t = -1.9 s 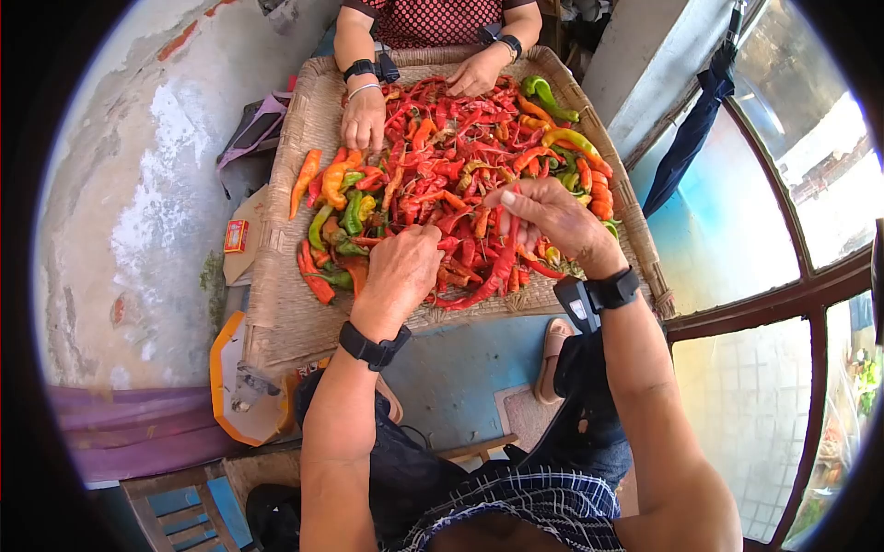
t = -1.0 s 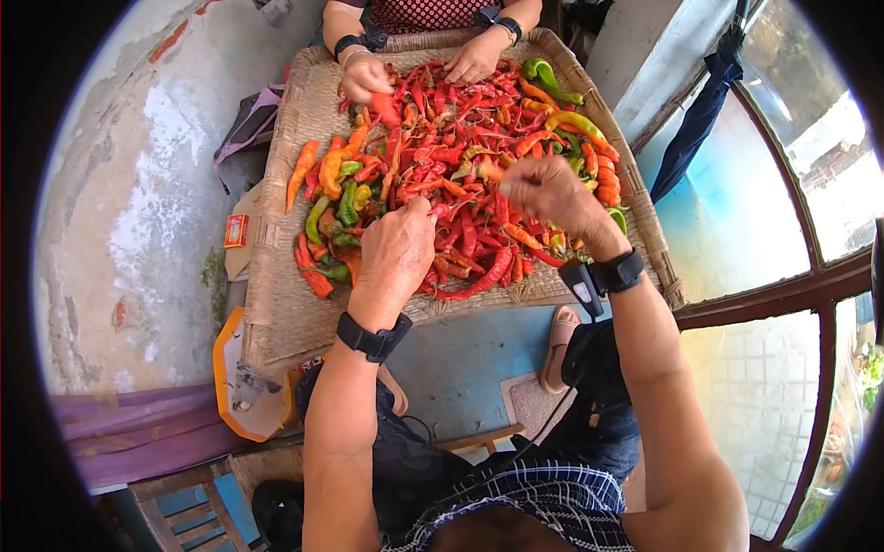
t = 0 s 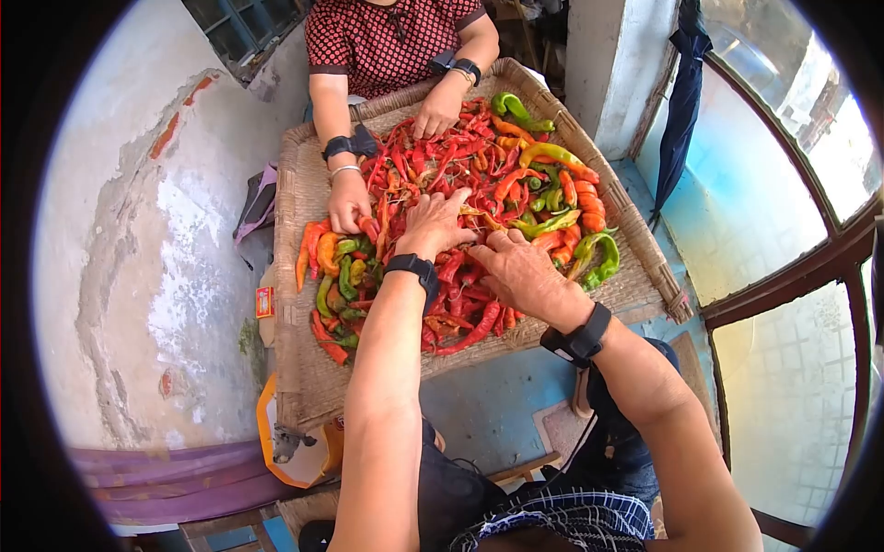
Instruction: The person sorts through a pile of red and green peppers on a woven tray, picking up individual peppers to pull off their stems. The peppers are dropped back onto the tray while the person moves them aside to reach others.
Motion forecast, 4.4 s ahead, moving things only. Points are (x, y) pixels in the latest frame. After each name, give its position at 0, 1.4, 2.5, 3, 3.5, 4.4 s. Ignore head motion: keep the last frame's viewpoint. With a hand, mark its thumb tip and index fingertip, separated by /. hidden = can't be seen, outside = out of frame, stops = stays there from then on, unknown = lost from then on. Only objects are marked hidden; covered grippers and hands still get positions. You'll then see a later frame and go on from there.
curved orange-red pepper: hidden hidden (404, 262) (342, 261) stops
left hand: (469, 236)/(464, 191) (388, 252)/(379, 230) (397, 253)/(392, 242) (412, 268)/(408, 246) (391, 246)/(398, 230) (377, 251)/(393, 246)
right hand: (492, 275)/(478, 253) (473, 215)/(481, 228) (455, 207)/(466, 168) (453, 243)/(467, 259) (412, 289)/(414, 269) (422, 288)/(426, 275)

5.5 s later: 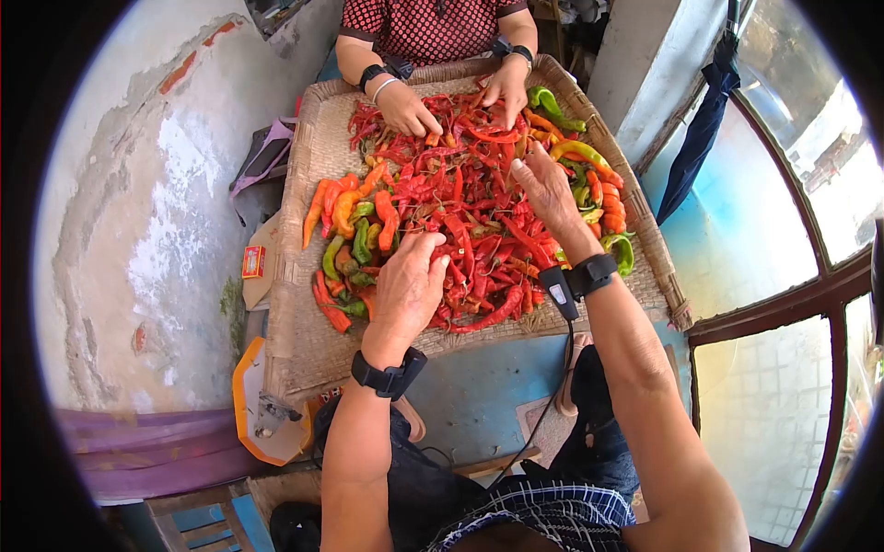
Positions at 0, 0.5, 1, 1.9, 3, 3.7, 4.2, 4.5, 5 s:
tapered red pepper: (445, 253) (444, 245) (417, 227) hidden hidden hidden hidden hidden hidden
left hand: (441, 258)/(440, 239) (430, 244)/(428, 234) (409, 217)/(413, 222) (417, 255)/(414, 242) (452, 260)/(453, 251) (424, 256)/(426, 237) (458, 263)/(453, 260) (471, 270)/(465, 257) (427, 268)/(422, 242)
right hand: (515, 153)/(509, 148) (460, 246)/(463, 235) (508, 162)/(516, 147) (456, 261)/(450, 240) (474, 236)/(475, 246) (512, 311)/(518, 311) (462, 276)/(444, 246) (464, 273)/(458, 257) (514, 176)/(526, 151)

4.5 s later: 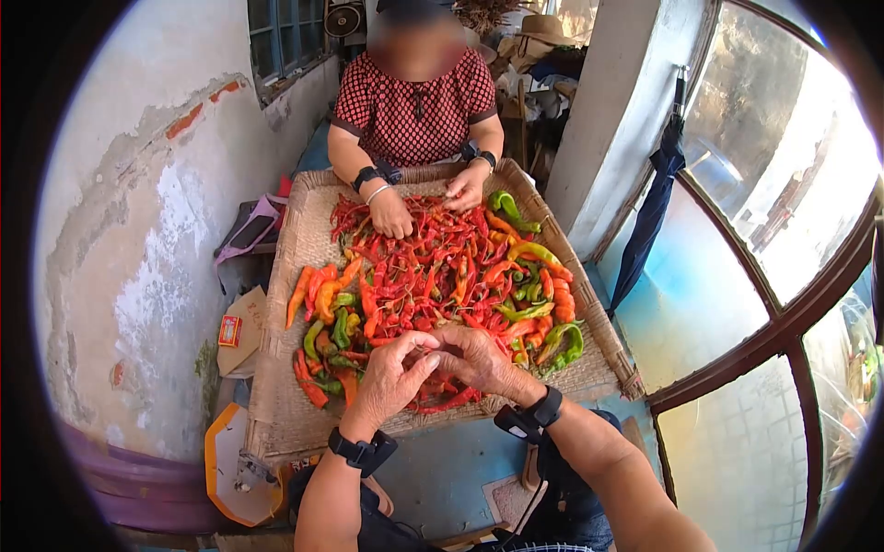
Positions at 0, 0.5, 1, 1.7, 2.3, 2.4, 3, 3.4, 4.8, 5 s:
bent bright red pepper: hidden hidden (389, 291) (370, 300) (370, 300) (370, 300) (370, 300) hidden hidden hidden
short red pepper: hidden hidden hidden hidden (402, 344) (399, 338) (386, 358) (405, 363) hidden hidden
left hand: (437, 357)/(433, 346) (397, 355)/(394, 333) (377, 324)/(368, 318) (409, 345)/(405, 335) (401, 356)/(396, 329) (396, 347)/(393, 325) (379, 325)/(380, 323) (403, 342)/(403, 336) (425, 361)/(420, 355) (419, 360)/(414, 356)
right hand: (431, 360)/(426, 346) (475, 278)/(485, 255) (460, 351)/(459, 342) (450, 334)/(449, 344) (471, 349)/(460, 343) (472, 348)/(464, 345) (445, 342)/(441, 338) (451, 346)/(436, 321) (429, 354)/(429, 352) (422, 359)/(420, 351)

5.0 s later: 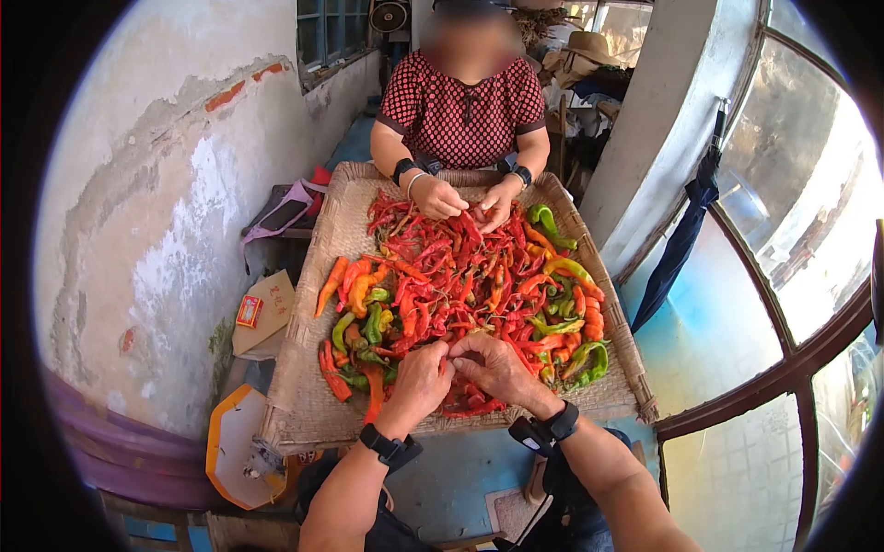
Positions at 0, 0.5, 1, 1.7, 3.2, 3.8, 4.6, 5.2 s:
plump red pepper: hidden hidden (468, 340) (450, 335) hidden hidden hidden hidden
slender orange pepper: hidden hidden hidden hidden hidden (513, 368) (513, 368) (506, 342)
left hand: (450, 363)/(446, 360) (436, 338)/(438, 329) (454, 355)/(462, 334) (456, 346)/(456, 344) (467, 372)/(466, 366) (464, 390)/(462, 374) (447, 337)/(443, 338) (450, 345)/(445, 343)
right hand: (455, 363)/(453, 355) (473, 405)/(466, 388) (469, 354)/(468, 330) (464, 359)/(462, 342) (507, 345)/(504, 331) (505, 306)/(511, 284) (531, 281)/(525, 273) (504, 357)/(516, 349)

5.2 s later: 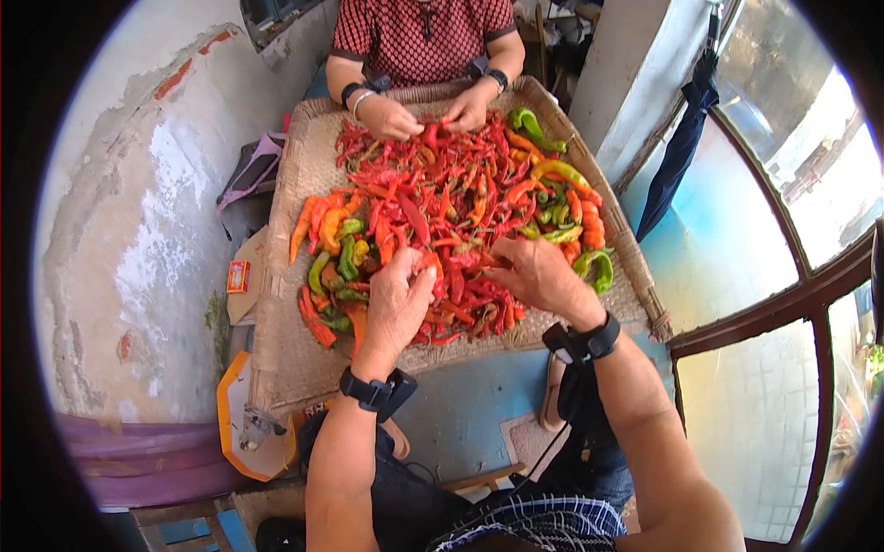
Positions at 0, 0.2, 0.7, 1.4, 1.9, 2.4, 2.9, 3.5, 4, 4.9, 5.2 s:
slender orange pepper: (493, 258) (466, 249) (455, 257) (496, 209) hidden hidden hidden hidden hidden hidden hidden
small thin red pepper: hidden hidden hidden (401, 277) (429, 282) (390, 270) (393, 272) (392, 271) (393, 253) hidden hidden
left hand: (429, 268)/(423, 266) (434, 273)/(427, 271) (432, 272)/(423, 258) (425, 272)/(420, 269) (446, 284)/(444, 265) (414, 264)/(413, 259) (421, 264)/(418, 262) (428, 268)/(429, 269) (406, 265)/(409, 267) (416, 290)/(414, 281) (394, 251)/(392, 242)
right hand: (492, 275)/(505, 264) (468, 261)/(468, 240) (449, 271)/(454, 262) (482, 211)/(483, 209) (454, 289)/(447, 262) (505, 185)/(505, 167) (463, 287)/(456, 277) (426, 284)/(427, 269) (444, 257)/(450, 206) (454, 314)/(459, 298) (464, 270)/(467, 261)

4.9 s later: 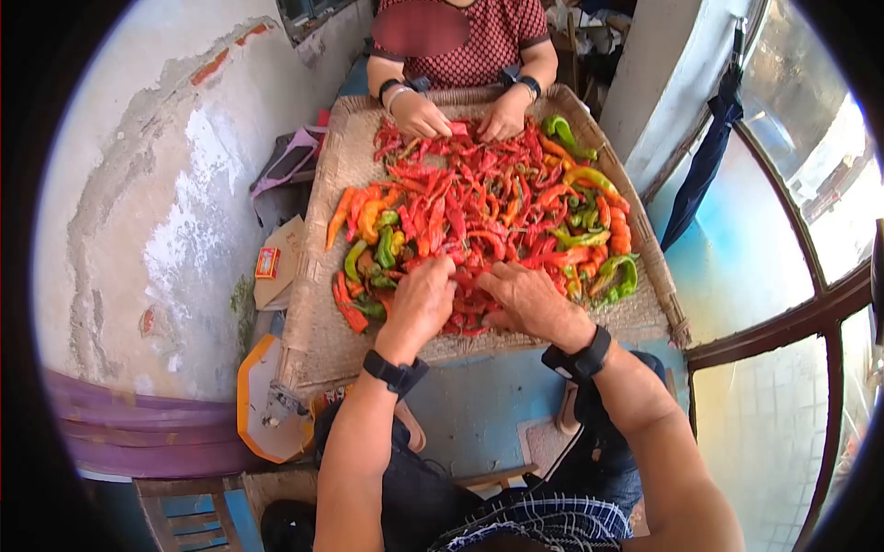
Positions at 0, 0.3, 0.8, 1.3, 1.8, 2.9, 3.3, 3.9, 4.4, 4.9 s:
thick orange-red pepper: hidden (481, 242) (479, 177) (479, 177) hidden hidden hidden hidden hidden hidden
narrow red pepper: hidden (440, 256) (445, 259) (499, 237) hidden hidden hidden hidden hidden hidden
left hand: (451, 282)/(449, 272) (433, 242)/(431, 233) (433, 243)/(436, 247) (477, 292)/(461, 272) (475, 311)/(472, 274) (487, 264)/(486, 261) (457, 256)/(455, 256) (450, 316)/(445, 296) (439, 324)/(447, 311) (460, 260)/(454, 248)
right hand: (486, 307)/(492, 291) (499, 264)/(502, 256) (487, 258)/(496, 213) (488, 245)/(488, 261) (507, 294)/(509, 264) (488, 260)/(486, 254) (505, 252)/(511, 244) (499, 313)/(490, 285) (515, 307)/(512, 284) (531, 244)/(534, 243)

